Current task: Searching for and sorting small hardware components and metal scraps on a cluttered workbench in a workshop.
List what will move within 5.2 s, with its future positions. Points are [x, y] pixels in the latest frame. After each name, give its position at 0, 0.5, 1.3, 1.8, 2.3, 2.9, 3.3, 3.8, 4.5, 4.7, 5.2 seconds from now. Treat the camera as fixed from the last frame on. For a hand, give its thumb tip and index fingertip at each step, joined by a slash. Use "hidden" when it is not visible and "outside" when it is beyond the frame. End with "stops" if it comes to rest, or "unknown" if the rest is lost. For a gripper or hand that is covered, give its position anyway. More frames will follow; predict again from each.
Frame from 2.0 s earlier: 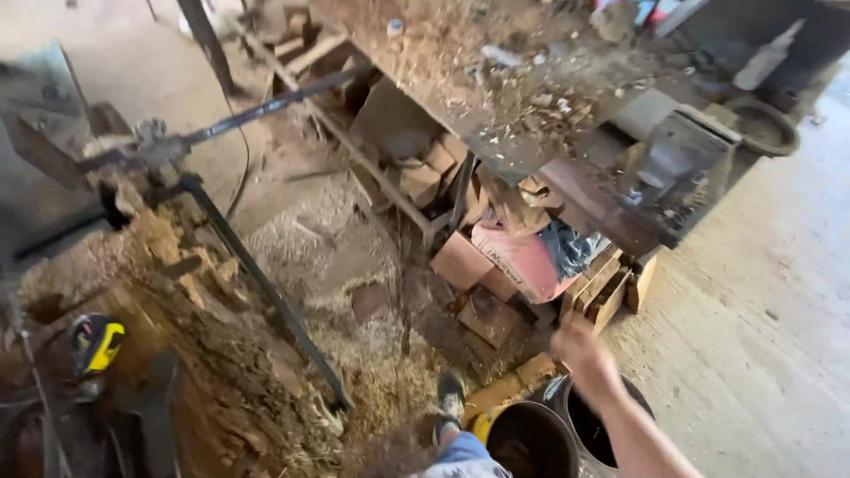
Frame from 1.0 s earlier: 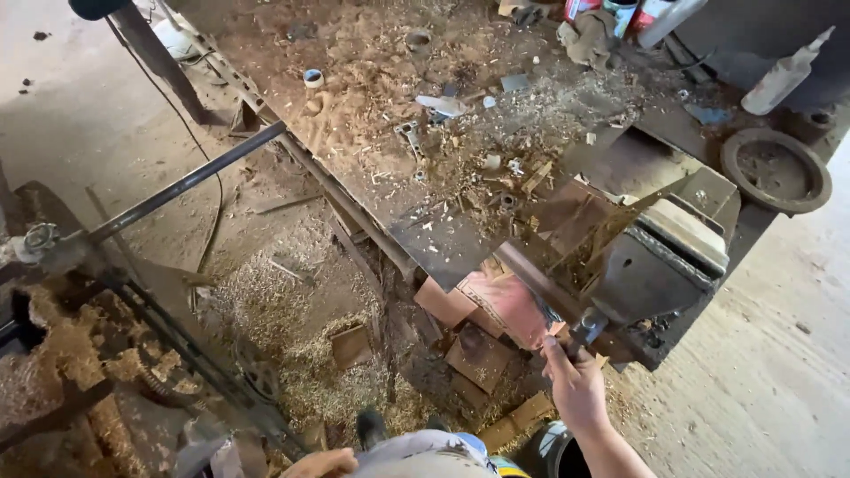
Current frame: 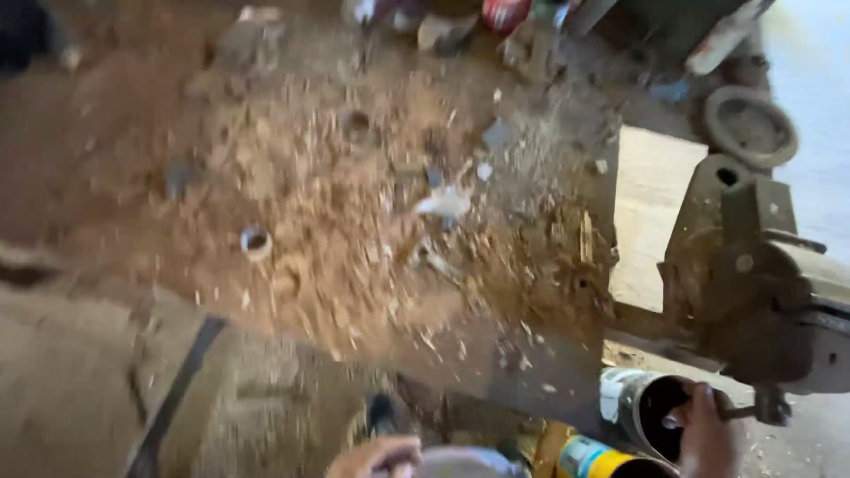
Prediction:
small metal bolt: hidden hidden hidden hidden hidden hidden [524, 279] [522, 288] [534, 357] [525, 360] [449, 370]
left hand: [404, 460]/[422, 444] [371, 438]/[392, 419] [441, 444]/[451, 428] [267, 346]/[287, 338] [263, 344]/[283, 339] [303, 390]/[321, 372] [288, 374]/[307, 359] [278, 361]/[299, 348] [348, 370]/[369, 357] [380, 379]/[399, 367] [431, 383]/[443, 368]
right hand: [699, 385]/[681, 387] [692, 384]/[680, 383] [706, 393]/[700, 403] [619, 393]/[639, 397] [572, 354]/[580, 340] [527, 284]/[542, 272] [517, 284]/[529, 266] [513, 296]/[527, 293] [529, 364]/[545, 358] [525, 372]/[529, 361] [453, 376]/[455, 368]

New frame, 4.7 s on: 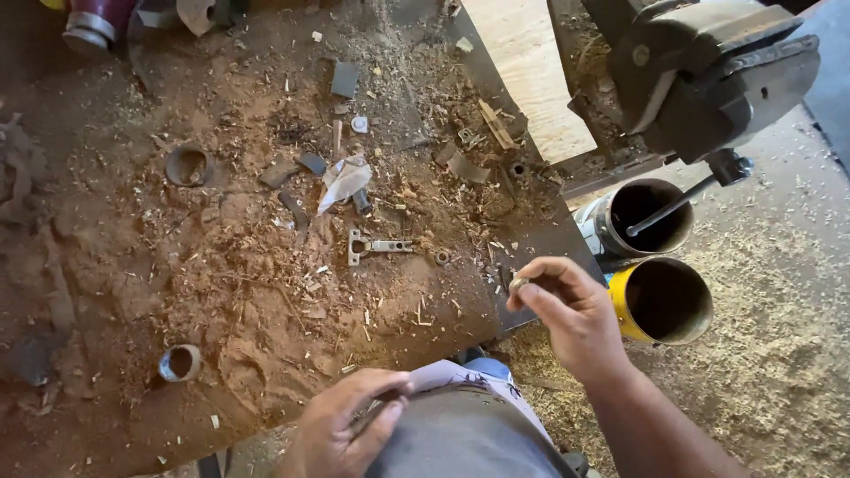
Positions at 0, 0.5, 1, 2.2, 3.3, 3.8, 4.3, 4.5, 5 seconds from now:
small metal bolt: [517, 283] [455, 351] [431, 388] hidden hidden hidden hidden hidden hidden
small metal screw: hidden hidden hidden hidden [443, 238] [443, 285] [360, 399] [352, 417] [404, 396]
left hand: [399, 408]/[408, 381] [447, 379]/[449, 353] [417, 397]/[420, 386] [374, 362]/[385, 371] [368, 368]/[377, 372] [366, 378]/[378, 383] [356, 407]/[363, 419] [357, 420]/[364, 430] [407, 411]/[424, 405]
right hand: [524, 294]/[521, 281] [463, 354]/[460, 346] [428, 397]/[424, 378] [461, 261]/[458, 243] [451, 250]/[439, 233] [448, 292]/[429, 285] [351, 413]/[357, 392] [342, 428]/[342, 408] [396, 428]/[397, 405]

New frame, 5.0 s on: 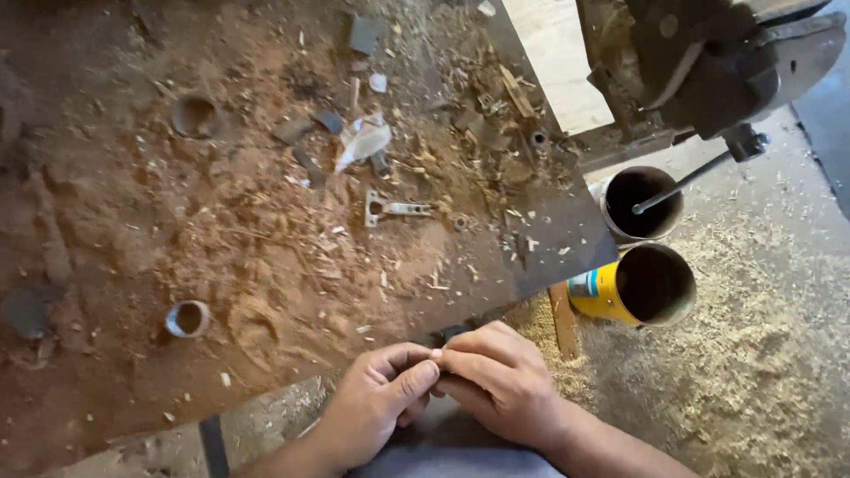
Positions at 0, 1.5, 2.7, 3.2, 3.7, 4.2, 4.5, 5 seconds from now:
small metal hinge mounting plate: [490, 105] [490, 105] [526, 151] [572, 246] [575, 325] [610, 334] [631, 336] [639, 321]
flat gray rectangular scrap: [489, 135] [447, 244] [450, 263] stops
left hand: [435, 371]/[450, 367] [456, 332]/[469, 336] [456, 330]/[468, 335] [505, 332]/[513, 320] [542, 335]/[542, 325] [567, 344]/[563, 335] [598, 347]/[595, 329] [623, 337]/[617, 318]
right hand: [434, 381]/[435, 358] [476, 253]/[469, 244] [546, 150]/[533, 142] [592, 256]/[588, 252] [635, 325]/[632, 301] [690, 345]/[660, 304] [693, 343]/[676, 306] [663, 336]/[649, 296]

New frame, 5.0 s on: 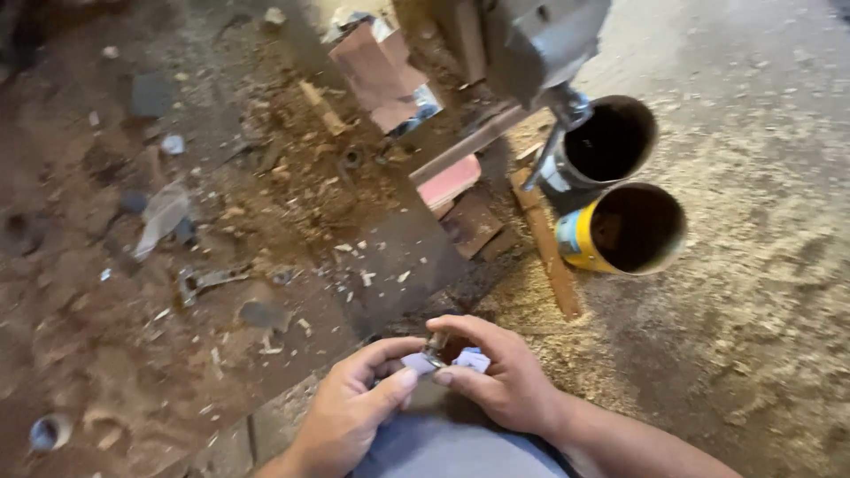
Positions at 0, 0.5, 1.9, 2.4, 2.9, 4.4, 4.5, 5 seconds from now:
T-shaped metal cabinet hinge: [210, 280] [210, 280] [210, 280] [210, 280] [210, 280] [345, 442] [345, 418] [345, 398]
left hand: [411, 376]/[424, 345] [410, 362]/[427, 349] [330, 382]/[361, 355] [207, 430]/[236, 405] [117, 473]/[150, 448] [276, 454]/[300, 477] [254, 460]/[292, 472] [274, 454]/[296, 431]
right hand: [437, 375]/[432, 325] [493, 340]/[495, 318] [550, 251]/[553, 243] [203, 307]/[194, 282] [146, 308]/[142, 281] outside [310, 476]/[321, 459] [313, 452]/[310, 419]

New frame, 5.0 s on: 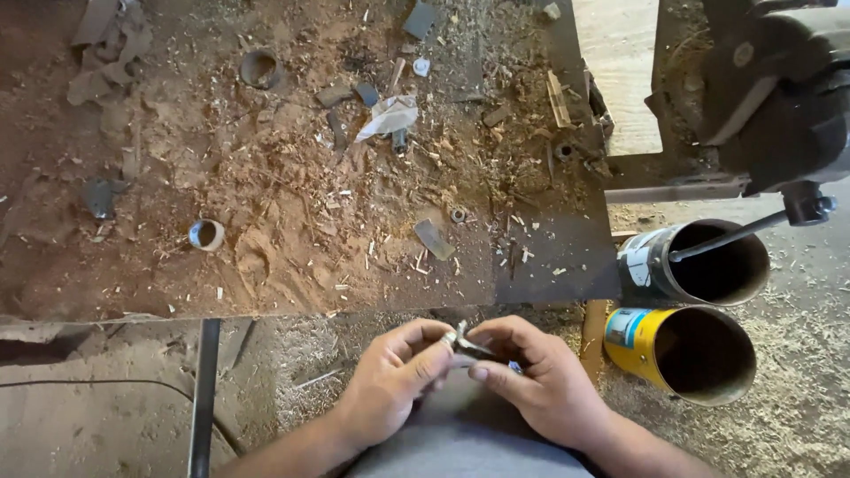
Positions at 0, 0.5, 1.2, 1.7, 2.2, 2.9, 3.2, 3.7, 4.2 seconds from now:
T-shaped metal cabinet hinge: [469, 347] [466, 327] [493, 322] [467, 325] [386, 329] [196, 372] [151, 382] [146, 398] [150, 401]
left hand: [450, 352]/[459, 345] [449, 327]/[451, 304] [476, 328]/[483, 314] [462, 331]/[435, 311] [333, 339]/[352, 321] [141, 396]/[153, 363] [33, 408]/[94, 388] [47, 423]/[90, 394] [78, 415]/[93, 396]
right hand: [471, 370]/[472, 343] [491, 353]/[486, 336] [525, 327]/[511, 322] [497, 344]/[493, 326] [398, 342]/[397, 327] [168, 409]/[146, 410] [135, 420]/[121, 420] [135, 428]/[120, 423] [139, 418]/[147, 399]

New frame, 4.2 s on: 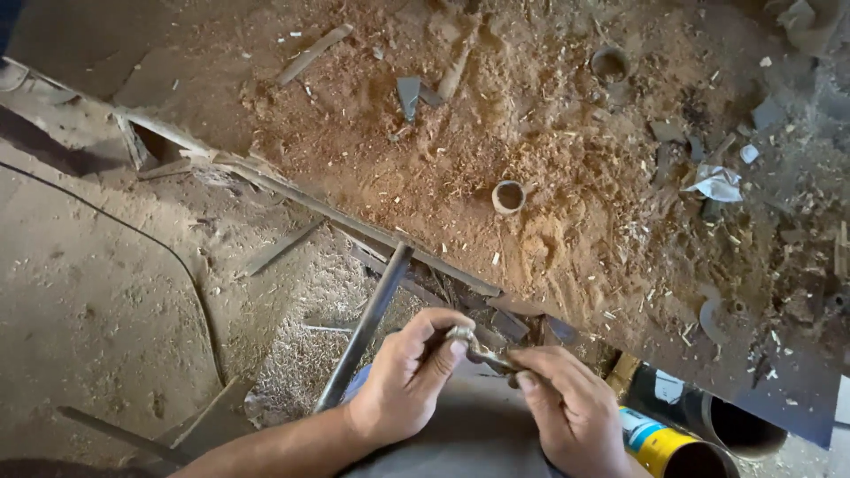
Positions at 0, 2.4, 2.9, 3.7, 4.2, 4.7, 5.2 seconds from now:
T-shaped metal cabinet hinge: [481, 352] outside outside hidden hidden hidden hidden
left hand: [461, 344]/[469, 329] outside outside [370, 322]/[424, 315] [799, 455]/[771, 435] [731, 438]/[741, 437] outside

